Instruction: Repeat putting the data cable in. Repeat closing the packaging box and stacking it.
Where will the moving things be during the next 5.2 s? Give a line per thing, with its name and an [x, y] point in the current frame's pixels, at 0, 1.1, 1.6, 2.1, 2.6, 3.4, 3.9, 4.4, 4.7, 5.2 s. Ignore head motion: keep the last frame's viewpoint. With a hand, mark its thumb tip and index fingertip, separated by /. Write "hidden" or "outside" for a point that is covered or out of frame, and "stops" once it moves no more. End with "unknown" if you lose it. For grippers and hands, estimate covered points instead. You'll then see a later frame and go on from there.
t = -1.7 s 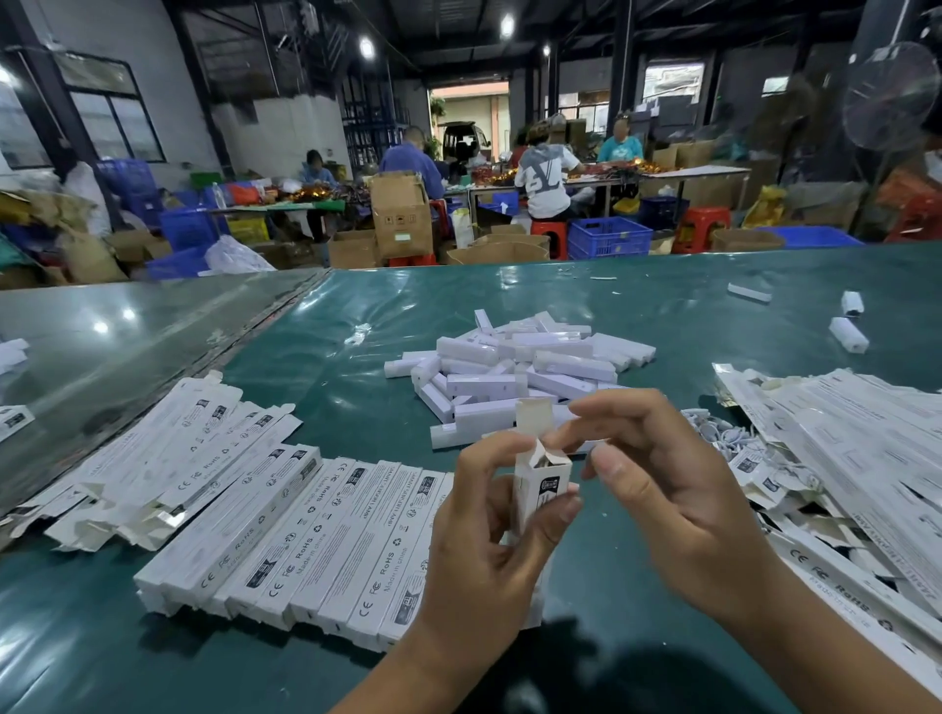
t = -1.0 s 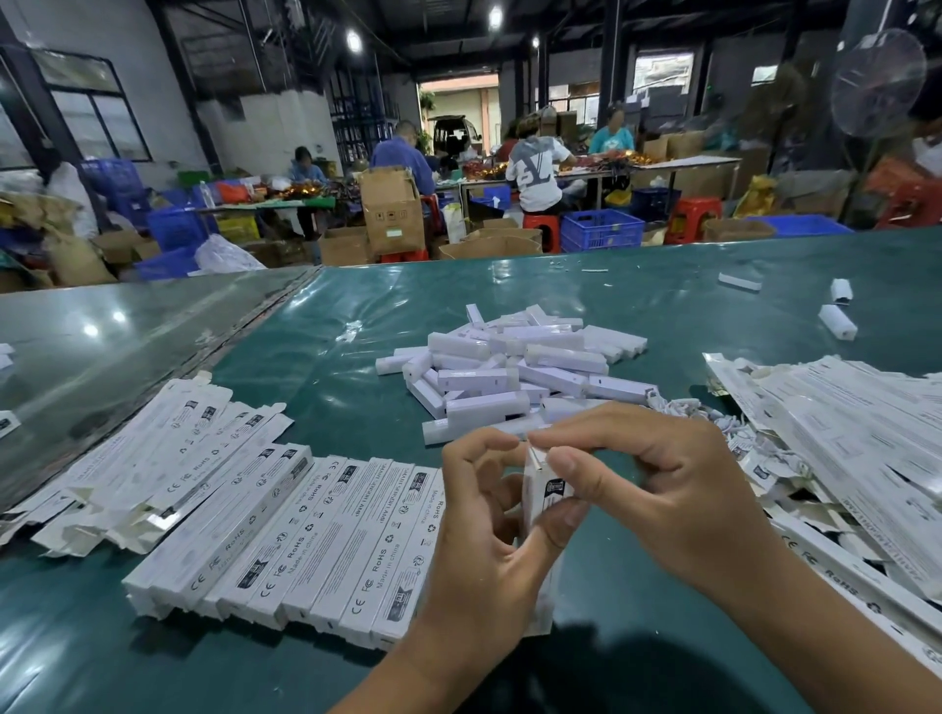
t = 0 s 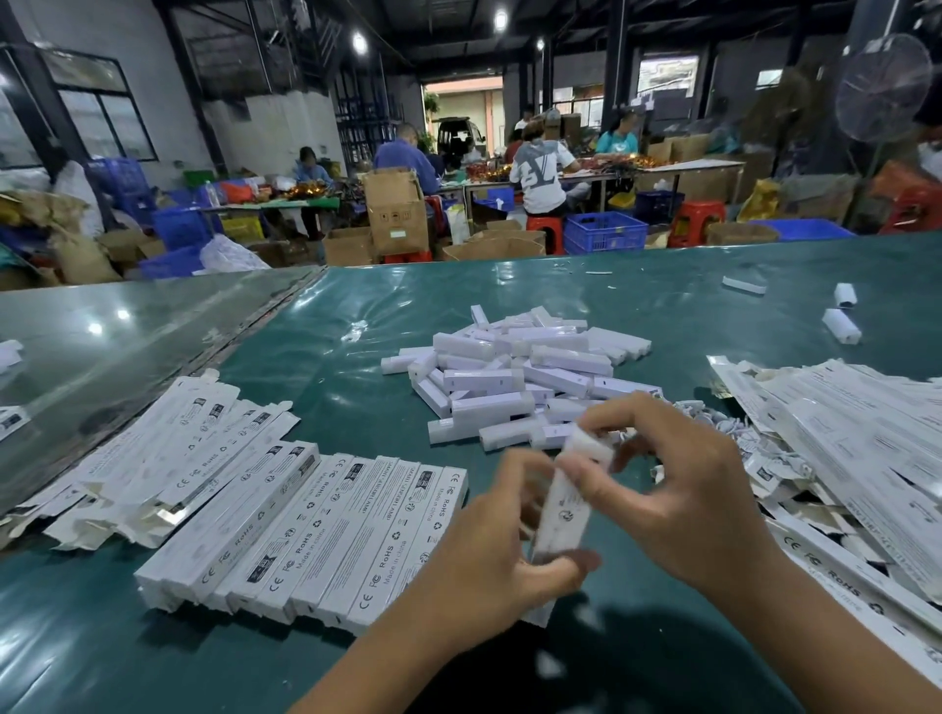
long white printed packaging box: [561, 523] [504, 488] [291, 499] [279, 519] stops
long white printed packaging box: hidden hidden hidden hidden [740, 469] [594, 537] [577, 523] [538, 525] [542, 527] [549, 526]
left hand: [601, 557]/[567, 487] [531, 503]/[495, 484] [337, 484]/[265, 449] [404, 447]/[358, 388] [540, 510]/[528, 472] [612, 518]/[616, 500] [573, 491]/[608, 481] [583, 537]/[599, 500] [583, 546]/[598, 503] [587, 550]/[592, 506]
right hand: [568, 456]/[580, 437] [579, 424]/[568, 427] [607, 403]/[595, 422] [691, 507]/[725, 488] [775, 492]/[768, 494] [652, 365]/[655, 347] [609, 409]/[607, 387] [604, 417]/[602, 386] [613, 407]/[588, 397] [607, 427]/[591, 398]

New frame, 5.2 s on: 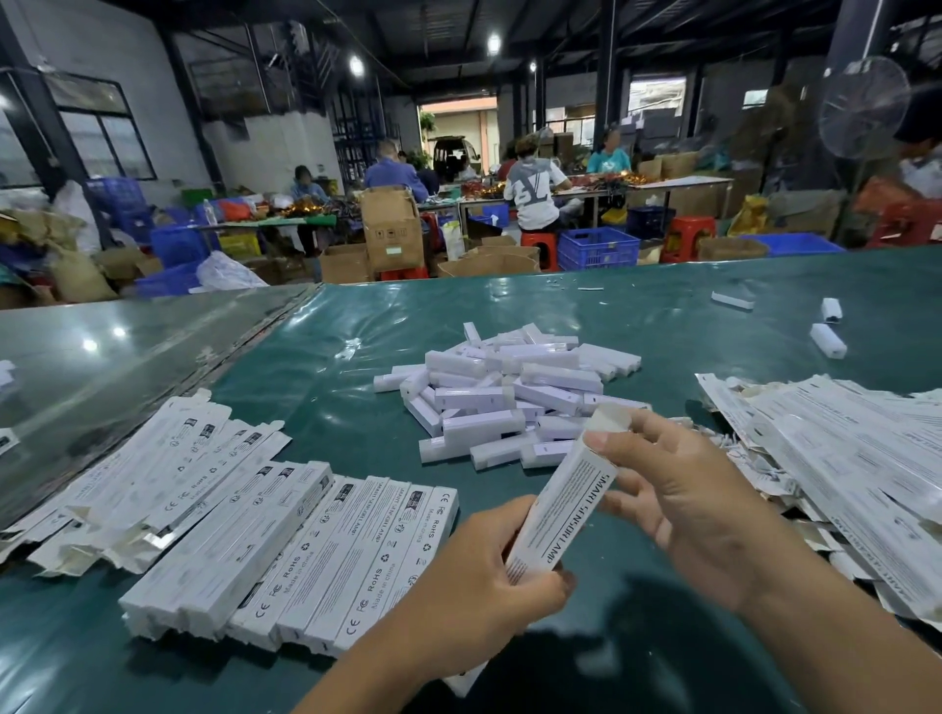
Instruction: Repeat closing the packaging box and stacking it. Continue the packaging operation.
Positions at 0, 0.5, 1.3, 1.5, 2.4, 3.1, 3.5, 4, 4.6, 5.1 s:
long white printed packaging box: [536, 548] [522, 523] [527, 525] [546, 541] [543, 478] [480, 530] [487, 528] [490, 531] [515, 508] [532, 522]
white plastic bar lamp: [548, 397] [548, 397] [548, 397] [548, 397] [548, 397] [547, 397] [575, 438] [591, 501] [660, 437] [649, 444]
left hand: [573, 572]/[579, 527] [555, 524]/[556, 440] [554, 533]/[554, 444] [567, 550]/[573, 460] [536, 521]/[531, 447] [528, 492]/[516, 496] [534, 490]/[515, 499] [544, 499]/[521, 508] [563, 513]/[520, 512] [575, 524]/[528, 531]
right hand: [590, 448]/[577, 418] [573, 436]/[544, 422] [579, 426]/[551, 433] [645, 395]/[572, 397] [606, 480]/[579, 454] [555, 404]/[573, 397] [562, 463]/[552, 446] [569, 457]/[563, 461] [689, 353]/[671, 376] [696, 378]/[685, 410]

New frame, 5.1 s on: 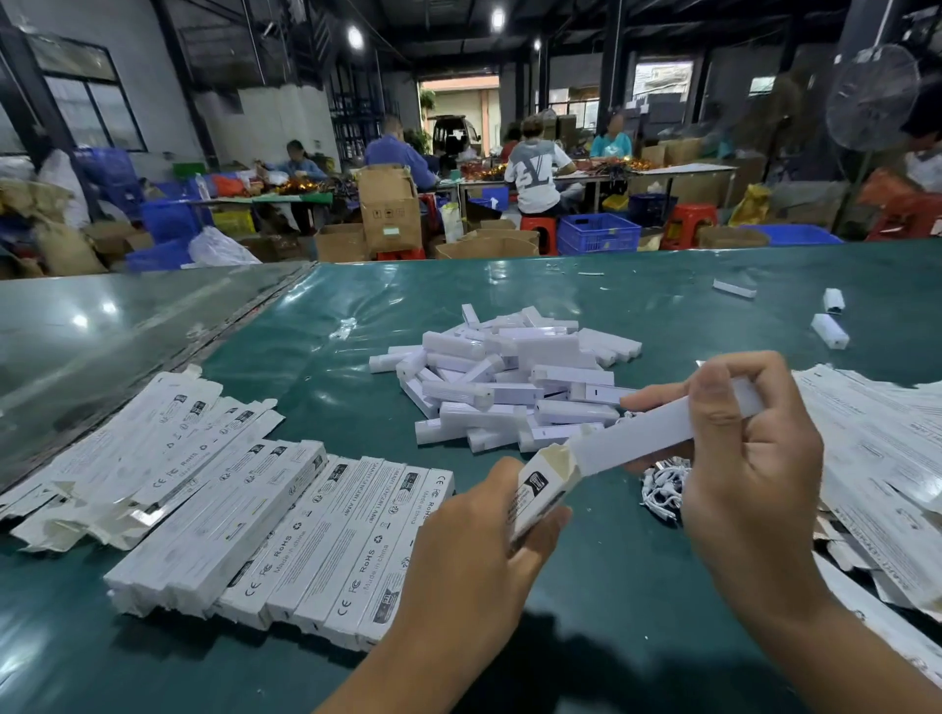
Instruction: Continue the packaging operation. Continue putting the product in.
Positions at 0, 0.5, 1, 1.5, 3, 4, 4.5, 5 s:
long white printed packaging box: [531, 505] [533, 503] [539, 505] [533, 502] [510, 493] [516, 490] [516, 487] [492, 491]
coiled white data cable: hidden hidden hidden hidden [661, 493] [644, 494] [650, 479] [557, 502]
left hand: [576, 508]/[527, 514] [576, 509]/[531, 514] [587, 516]/[536, 519] [580, 510]/[529, 515] [559, 490]/[539, 469] [557, 506]/[544, 520] [557, 504]/[544, 516] [557, 480]/[534, 473]
right hand: [710, 360]/[697, 392] [707, 365]/[699, 387] [732, 367]/[725, 383] [686, 374]/[678, 397] [649, 507]/[668, 488] [627, 487]/[647, 477] [645, 482]/[651, 469] [548, 501]/[552, 487]

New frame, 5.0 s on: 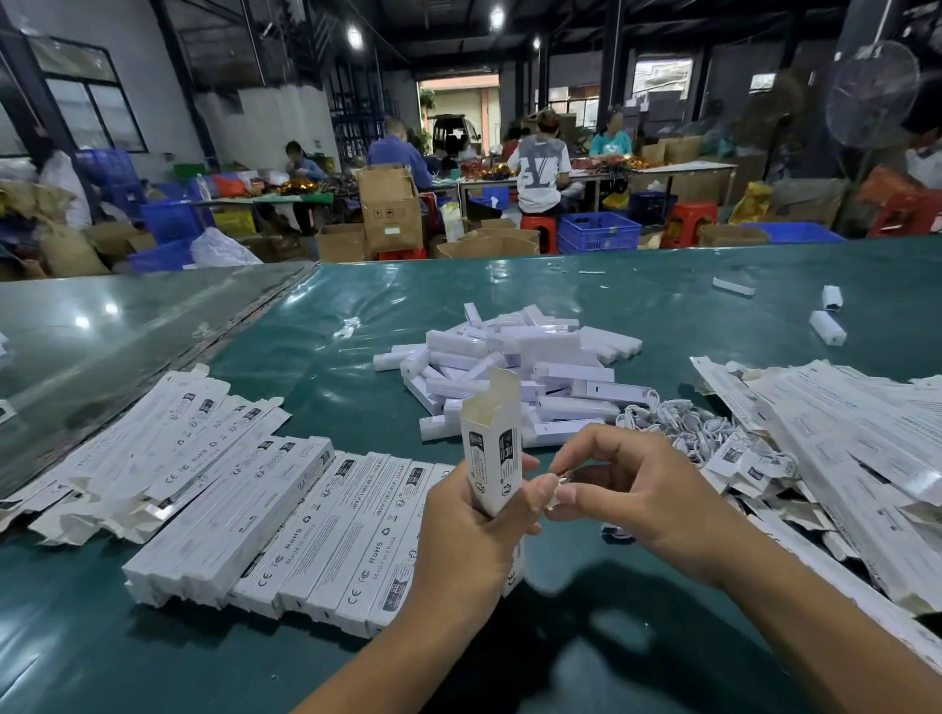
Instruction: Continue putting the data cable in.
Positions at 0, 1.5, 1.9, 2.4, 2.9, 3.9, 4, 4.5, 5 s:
long white printed packaging box: [496, 483] [537, 503] [527, 491] [529, 507] [542, 520] [542, 523] [538, 522] [564, 501] [575, 475]
left hand: [560, 472]/[537, 465] [571, 495]/[563, 503] [571, 483]/[548, 497] [544, 468]/[527, 422] [570, 479]/[524, 433] [576, 487]/[551, 441] [575, 490]/[548, 443] [593, 554]/[562, 488] [557, 481]/[540, 450]
right hand: [551, 492]/[554, 479] [549, 463]/[556, 466] [575, 448]/[551, 429] [580, 448]/[532, 446] [585, 422]/[535, 428] [596, 432]/[561, 420] [588, 445]/[556, 432] [588, 431]/[600, 417] [638, 415]/[595, 388]

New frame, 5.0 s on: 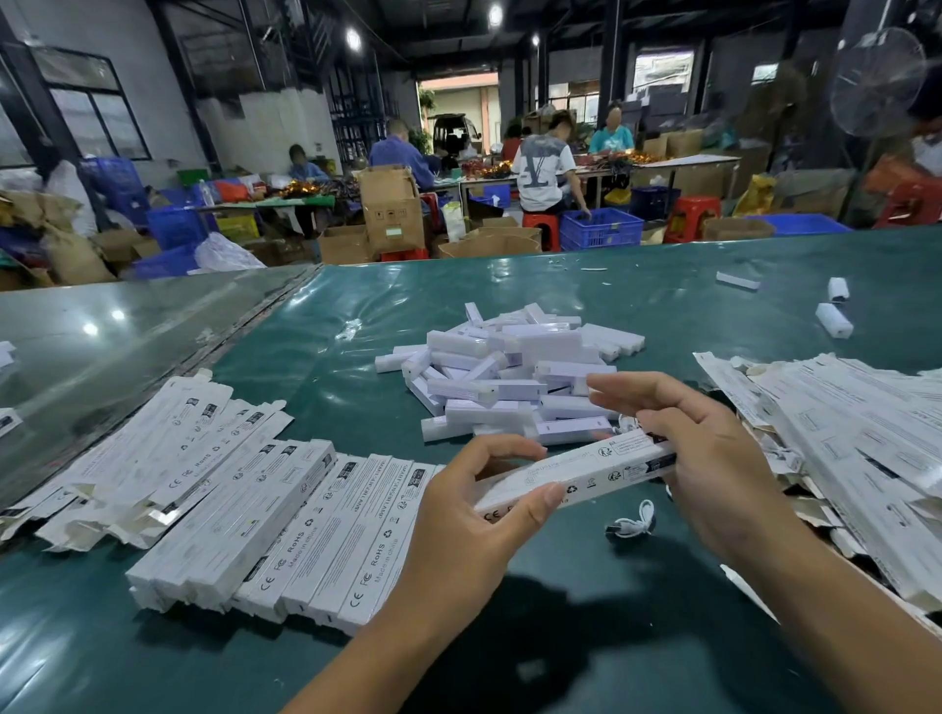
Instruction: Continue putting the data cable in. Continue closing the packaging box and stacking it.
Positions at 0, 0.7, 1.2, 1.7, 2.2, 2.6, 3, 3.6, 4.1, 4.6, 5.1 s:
long white printed packaging box: [574, 476] [561, 517] [311, 511] [298, 519] stops
long white printed packaging box: hidden hidden hidden hidden hidden [790, 424] [566, 479] [519, 465] [529, 480] [535, 485] [551, 490]
left hand: [558, 481]/[540, 450] [566, 538]/[539, 504] [342, 488]/[296, 501] [364, 455]/[337, 458] [504, 490]/[473, 513] [512, 494]/[485, 515] [597, 536]/[552, 439] [577, 497]/[561, 477] [574, 492]/[567, 461] [569, 493]/[563, 473] [578, 507]/[573, 491]
right hand: [640, 412]/[595, 386] [598, 430]/[576, 428] [584, 425]/[581, 428] [561, 490]/[570, 472] [783, 455]/[841, 411] [809, 428]/[805, 411] [530, 479]/[576, 433] [571, 454]/[569, 412] [597, 435]/[567, 412] [592, 425]/[563, 416] [576, 438]/[548, 429]

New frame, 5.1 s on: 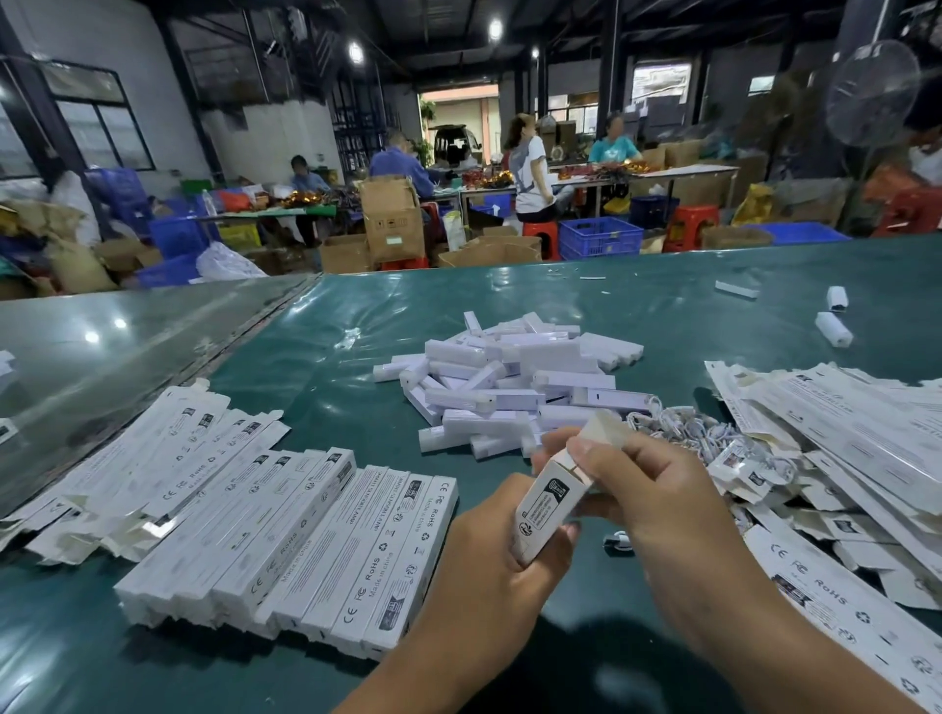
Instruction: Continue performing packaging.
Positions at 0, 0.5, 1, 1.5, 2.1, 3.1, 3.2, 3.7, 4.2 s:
long white printed packaging box: [548, 504] [534, 514] [540, 519] [564, 532] [571, 568] [477, 507] [493, 501] [503, 501] [517, 514]
white plastic bar lamp: [566, 442] [566, 442] [566, 442] [566, 442] [566, 442] [566, 442] [566, 442] [561, 417] [610, 532]
left hand: [575, 520]/[570, 504] [573, 511]/[557, 514] [577, 520]/[560, 517] [577, 554]/[581, 549] [603, 567]/[600, 554] [522, 488]/[524, 481] [537, 493]/[533, 496] [556, 497]/[548, 469] [532, 476]/[550, 482]
right hand: [572, 451]/[544, 442] [549, 464]/[531, 420] [566, 459]/[535, 414] [537, 500]/[529, 411] [560, 504]/[502, 465] [610, 452]/[592, 438] [596, 454]/[584, 432] [554, 424]/[566, 424] [586, 488]/[517, 439]

